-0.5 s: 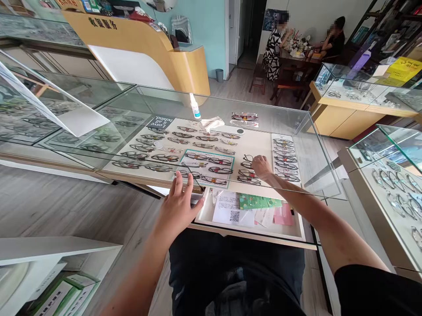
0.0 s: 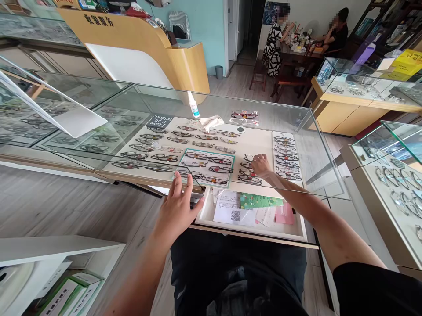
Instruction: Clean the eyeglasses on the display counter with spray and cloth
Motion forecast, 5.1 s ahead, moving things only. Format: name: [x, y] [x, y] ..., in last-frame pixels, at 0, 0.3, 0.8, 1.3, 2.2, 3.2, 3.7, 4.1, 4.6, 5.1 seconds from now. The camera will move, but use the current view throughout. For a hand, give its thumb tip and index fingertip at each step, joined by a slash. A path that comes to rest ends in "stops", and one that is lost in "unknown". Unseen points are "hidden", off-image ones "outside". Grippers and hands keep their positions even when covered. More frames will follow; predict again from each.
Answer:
brown eyeglasses with red tag: [245, 117] [245, 117] [245, 117] [245, 117] [242, 117] [248, 120] [244, 199] [249, 165] [252, 143] [252, 143]
right hand: [253, 165]/[252, 167] [252, 162]/[251, 160] [248, 165]/[250, 162] [244, 171]/[243, 166] [246, 118]/[244, 121] [251, 125]/[251, 129] [249, 206]/[250, 211] [250, 171]/[248, 171] [253, 151]/[252, 153] [252, 152]/[251, 155]

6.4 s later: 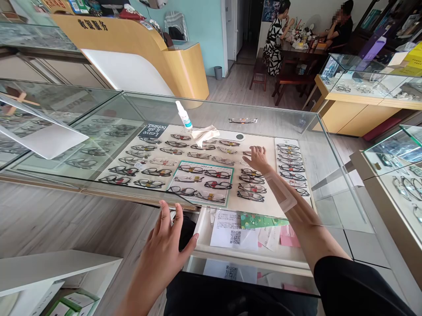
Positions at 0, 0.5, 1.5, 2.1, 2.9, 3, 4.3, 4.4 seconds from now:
thin pale-framed eyeglasses: [243, 120] [243, 120] [241, 117] [243, 229] [254, 146] stops
left hand: [194, 231]/[180, 205] [196, 227]/[182, 201] [199, 224]/[185, 201] [199, 224]/[184, 198] [196, 233]/[181, 206] [197, 235]/[180, 207] stops
right hand: [243, 156]/[248, 150] [229, 231]/[221, 235] [242, 128]/[240, 122] [245, 254]/[241, 238] [248, 151]/[252, 146] [249, 150]/[253, 147] [258, 152]/[255, 153] [258, 152]/[255, 152]

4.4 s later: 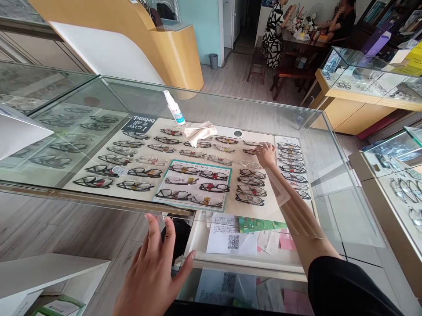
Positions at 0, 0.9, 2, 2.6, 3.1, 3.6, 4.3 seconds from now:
right hand: [257, 151]/[254, 151] [257, 150]/[254, 152] [252, 161]/[251, 163] [250, 162]/[250, 163] [253, 169]/[251, 172] [251, 169]/[249, 169] [250, 197]/[251, 198]

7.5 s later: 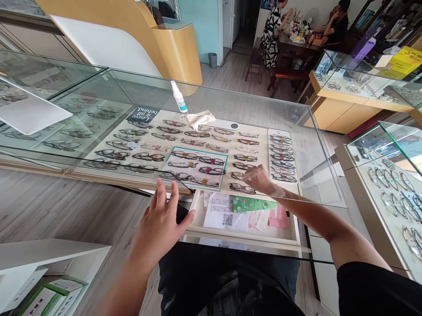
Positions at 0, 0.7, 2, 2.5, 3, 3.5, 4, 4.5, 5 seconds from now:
two dark eyeglasses with red and orange tags: [209, 176] [209, 176] [210, 176] [209, 176] [230, 230] [250, 155] stops
right hand: [243, 178]/[246, 179] [248, 165]/[246, 168] [212, 179]/[213, 181] [210, 177]/[211, 181] [235, 230]/[236, 235] [254, 156]/[251, 161] [249, 158]/[249, 158] [214, 211]/[214, 210] [212, 160]/[216, 155]

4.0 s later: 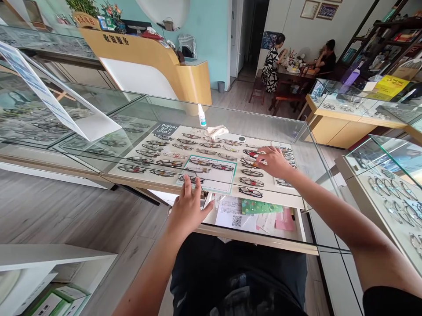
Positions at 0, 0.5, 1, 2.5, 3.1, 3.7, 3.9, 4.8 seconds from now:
black eyeglasses with red tag: [222, 167] [222, 167] [222, 167] [216, 200] [254, 141] [255, 146] stops
right hand: [256, 162]/[256, 162] [226, 207]/[226, 207] [223, 166]/[225, 163] [220, 199]/[221, 200] [259, 144]/[258, 147] [255, 146]/[255, 147] [256, 145]/[256, 147] [224, 203]/[221, 205]

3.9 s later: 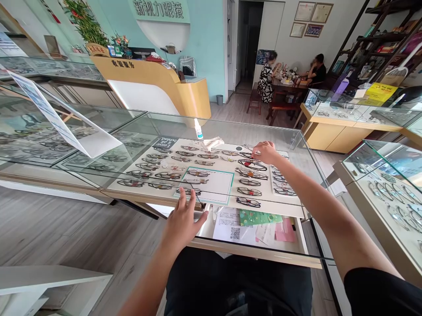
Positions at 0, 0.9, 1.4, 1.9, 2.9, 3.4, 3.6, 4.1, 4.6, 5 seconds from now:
thin-rimmed eyeglasses with yellow tag: [230, 153] [230, 153] [230, 153] [229, 155] [216, 178] [243, 214] [258, 151] [257, 140] stops
left hand: [205, 209]/[193, 190] [205, 210]/[193, 190] [204, 216]/[193, 193] [204, 227]/[193, 198] [207, 216]/[195, 195] [199, 204]/[192, 191] [196, 197]/[196, 189] [221, 211]/[211, 199] [224, 210]/[217, 194] [223, 212]/[223, 201]
right hand: [253, 155]/[253, 156] [220, 215]/[218, 217] [219, 173]/[218, 172] [227, 160]/[229, 160] [216, 183]/[216, 186] [249, 216]/[251, 221] [260, 157]/[261, 162] [256, 142]/[256, 145] [257, 141]/[257, 145] [266, 139]/[264, 140]

